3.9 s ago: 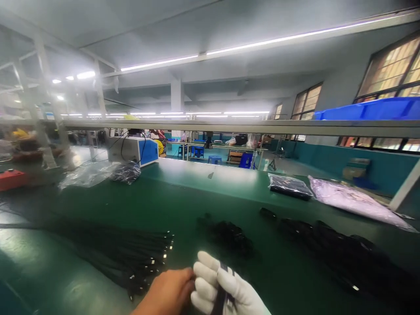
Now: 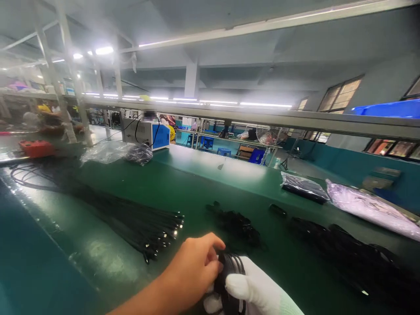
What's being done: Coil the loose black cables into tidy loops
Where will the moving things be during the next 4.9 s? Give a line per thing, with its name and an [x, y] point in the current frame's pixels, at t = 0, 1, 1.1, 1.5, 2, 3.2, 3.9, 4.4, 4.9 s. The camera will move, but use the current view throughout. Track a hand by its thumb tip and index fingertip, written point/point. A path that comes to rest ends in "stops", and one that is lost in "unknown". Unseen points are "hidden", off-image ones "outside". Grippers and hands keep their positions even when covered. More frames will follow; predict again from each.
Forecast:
black cable: [231, 280] [223, 280] [223, 281] [220, 282] [226, 277] [240, 264] hidden hidden [227, 257]
left hand: [214, 267]/[226, 254] [207, 265]/[215, 254] [208, 268]/[216, 256] [210, 269]/[214, 261] [214, 294]/[216, 285] [202, 242]/[205, 243] [231, 250]/[222, 252] unknown
right hand: [230, 282]/[210, 274] [214, 279]/[206, 278] [213, 279]/[204, 279] [209, 284]/[204, 287] [220, 256]/[216, 262] [230, 257]/[225, 255] unknown

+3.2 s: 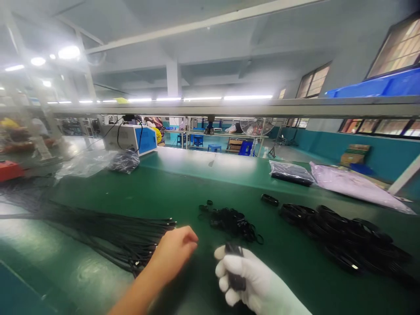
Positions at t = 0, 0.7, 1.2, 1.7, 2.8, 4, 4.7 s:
black cable: [235, 267] hidden hidden [221, 262] [244, 272] [215, 267] [221, 266]
left hand: [195, 248]/[199, 249] [225, 252]/[217, 255] unknown

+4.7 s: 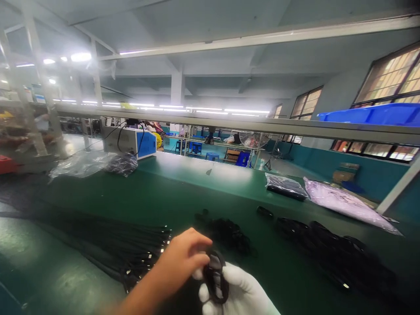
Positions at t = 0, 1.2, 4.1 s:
left hand: [202, 259]/[212, 250] [203, 278]/[209, 246] [110, 177]/[115, 175]
right hand: [224, 272]/[201, 271] [213, 262]/[200, 266] [194, 201]/[187, 203]

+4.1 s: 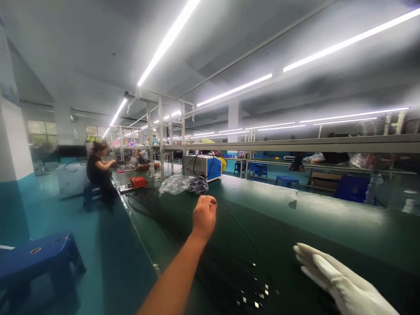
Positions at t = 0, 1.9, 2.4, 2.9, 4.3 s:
black cable: [220, 206] outside outside outside outside
right hand: [312, 252]/[293, 249] outside outside outside outside

